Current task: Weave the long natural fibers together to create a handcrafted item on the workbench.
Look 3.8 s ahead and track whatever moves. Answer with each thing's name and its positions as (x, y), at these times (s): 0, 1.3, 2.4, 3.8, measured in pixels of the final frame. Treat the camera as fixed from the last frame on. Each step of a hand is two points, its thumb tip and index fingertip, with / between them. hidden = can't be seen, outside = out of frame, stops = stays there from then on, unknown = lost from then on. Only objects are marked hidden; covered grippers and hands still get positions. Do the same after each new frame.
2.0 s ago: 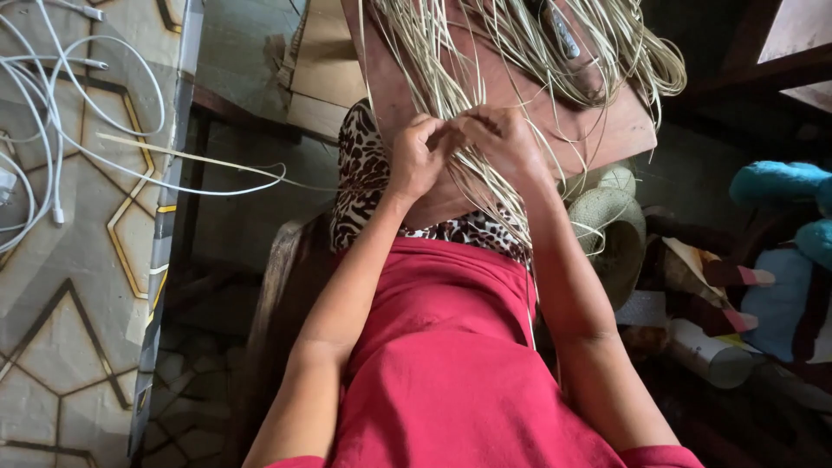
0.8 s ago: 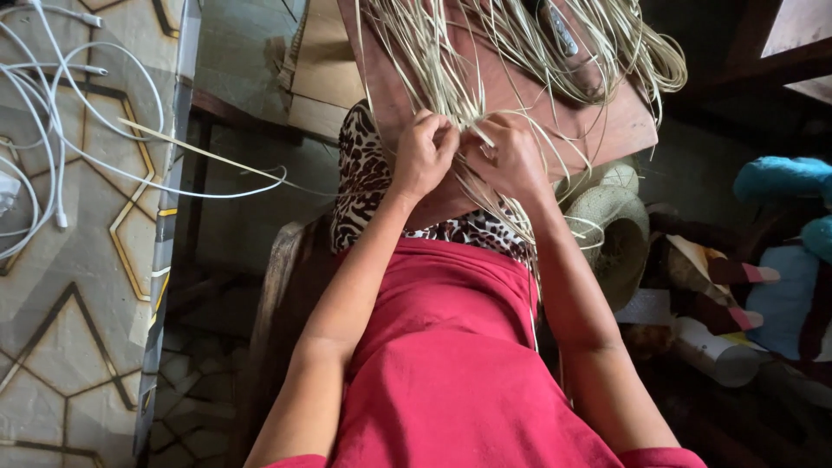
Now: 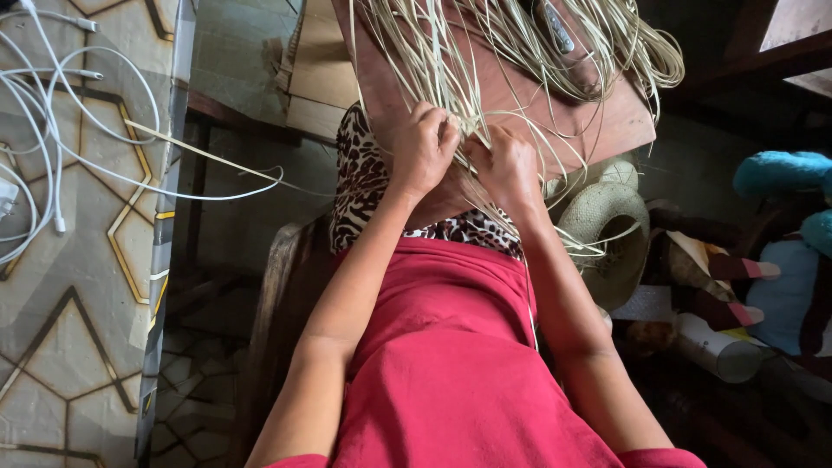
right hand: (470, 146)/(479, 144) (464, 152)/(474, 145) (451, 126)/(468, 137) (471, 142)/(487, 150)

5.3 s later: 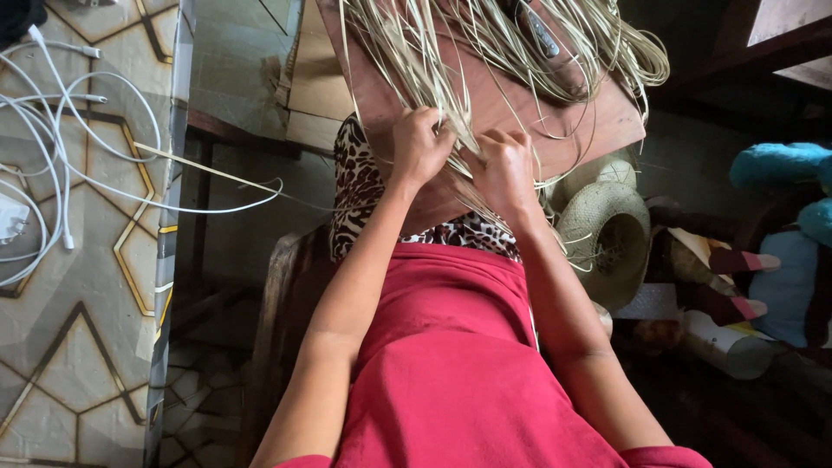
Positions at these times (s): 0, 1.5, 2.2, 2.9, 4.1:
partly woven bundle of pale fibers: (456, 134) (446, 145) (445, 149) (436, 153) (438, 145)
left hand: (451, 133)/(445, 130) (427, 23)/(434, 29) (436, 150)/(421, 149) (435, 177)/(442, 168) (431, 149)/(427, 134)
right hand: (458, 154)/(469, 153) (460, 165)/(477, 151) (466, 172)/(475, 144) (443, 182)/(446, 146) (444, 163)/(457, 160)

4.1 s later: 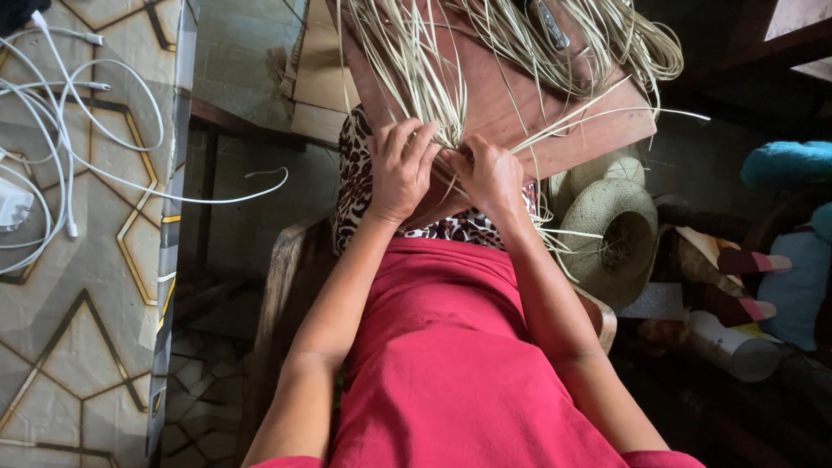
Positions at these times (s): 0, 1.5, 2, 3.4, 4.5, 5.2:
single pale fiber strand: hidden hidden hidden (551, 106) (584, 108) (551, 153)
left hand: (437, 143)/(433, 127) (438, 118)/(435, 128) (453, 125)/(441, 122) (513, 161)/(530, 138) (574, 158)/(603, 133) (486, 187)/(491, 186)
right hand: (450, 158)/(463, 154) (489, 206)/(516, 199) (579, 112)/(595, 115) (545, 162)/(538, 154) (581, 148)/(585, 149) (687, 161)/(665, 153)

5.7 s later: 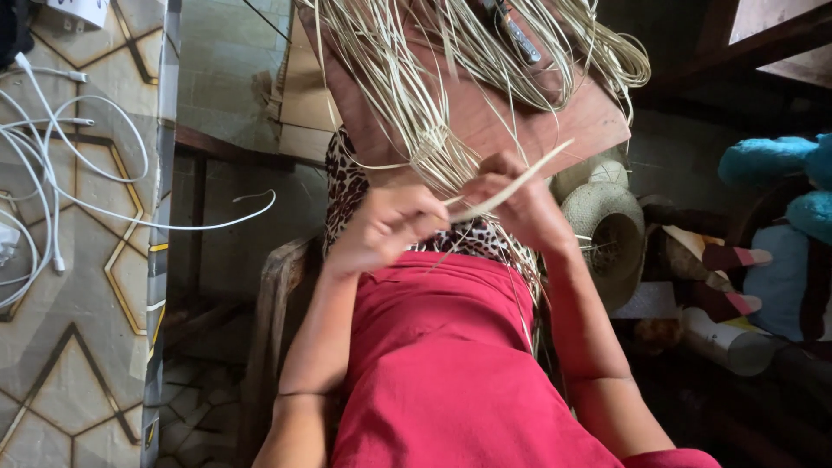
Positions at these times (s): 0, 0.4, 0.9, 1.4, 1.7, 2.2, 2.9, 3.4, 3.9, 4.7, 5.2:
single pale fiber strand: (491, 202) (489, 138) (493, 154) (448, 179) (444, 175) (375, 125) (446, 109) (500, 97) (529, 96) (517, 98) (531, 95)
left hand: (441, 223)/(449, 229) (406, 106)/(352, 53) (463, 184)/(468, 200) (448, 211)/(453, 223) (444, 202)/(451, 208) (357, 147)/(359, 177) (414, 136)/(413, 133) (407, 135)/(412, 147) (423, 137)/(420, 135) stops
right hand: (477, 190)/(462, 193) (518, 181)/(514, 184) (476, 197)/(474, 190) (473, 200)/(466, 190) (456, 207)/(455, 205) (452, 132)/(453, 128) (434, 119)/(430, 122) (604, 59)/(586, 38) (431, 127)/(425, 121) (422, 160)/(431, 162) (441, 147)/(447, 148)

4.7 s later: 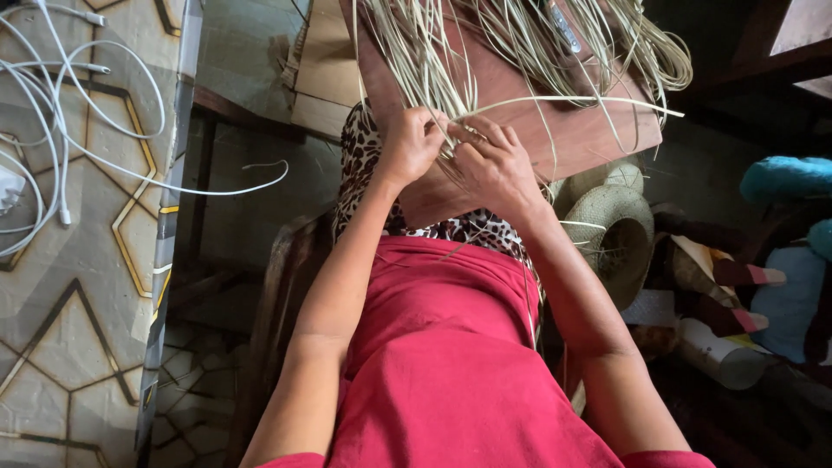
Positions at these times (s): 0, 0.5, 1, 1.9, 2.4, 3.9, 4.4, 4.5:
partly woven bundle of pale fibers: (454, 131) (461, 130) (462, 125) (457, 124) (470, 120) (460, 128) stops
single pale fiber strand: (559, 99) (569, 96) (568, 96) (572, 96) (574, 96) (576, 87) stops
left hand: (444, 129)/(450, 134) (447, 129)/(445, 131) (453, 125)/(452, 127) (461, 131)/(457, 132) (459, 124)/(457, 126) (464, 128)/(463, 131) (452, 132)/(454, 120) (440, 132)/(450, 130)
right hand: (450, 154)/(460, 156) (473, 143)/(477, 144) (462, 142)/(462, 134) (464, 118)/(464, 118) (467, 140)/(471, 129) (433, 171)/(475, 106) (464, 157)/(482, 125) (466, 156)/(483, 125)

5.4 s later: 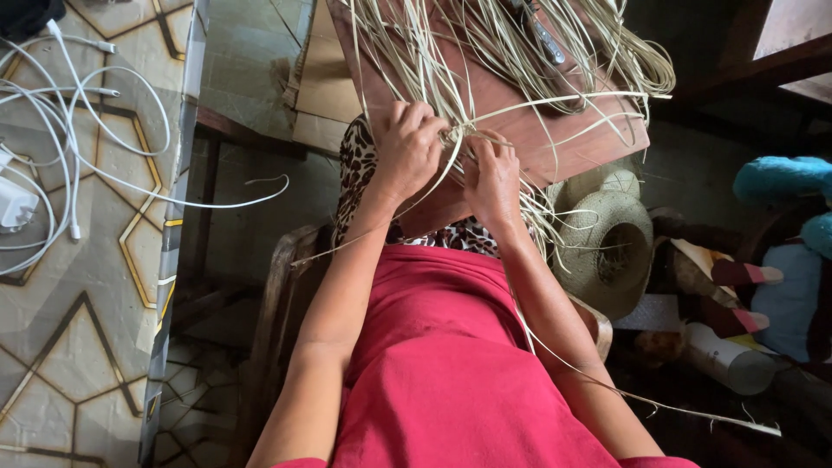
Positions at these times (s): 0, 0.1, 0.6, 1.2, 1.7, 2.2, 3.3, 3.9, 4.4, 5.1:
left hand: (432, 136)/(441, 134) (446, 138)/(444, 132) (457, 121)/(440, 142) (471, 142)/(469, 134) (401, 90)/(373, 63) (456, 136)/(457, 122) (463, 141)/(451, 120) (463, 140)/(446, 124) (461, 139)/(447, 125) (462, 138)/(451, 120)

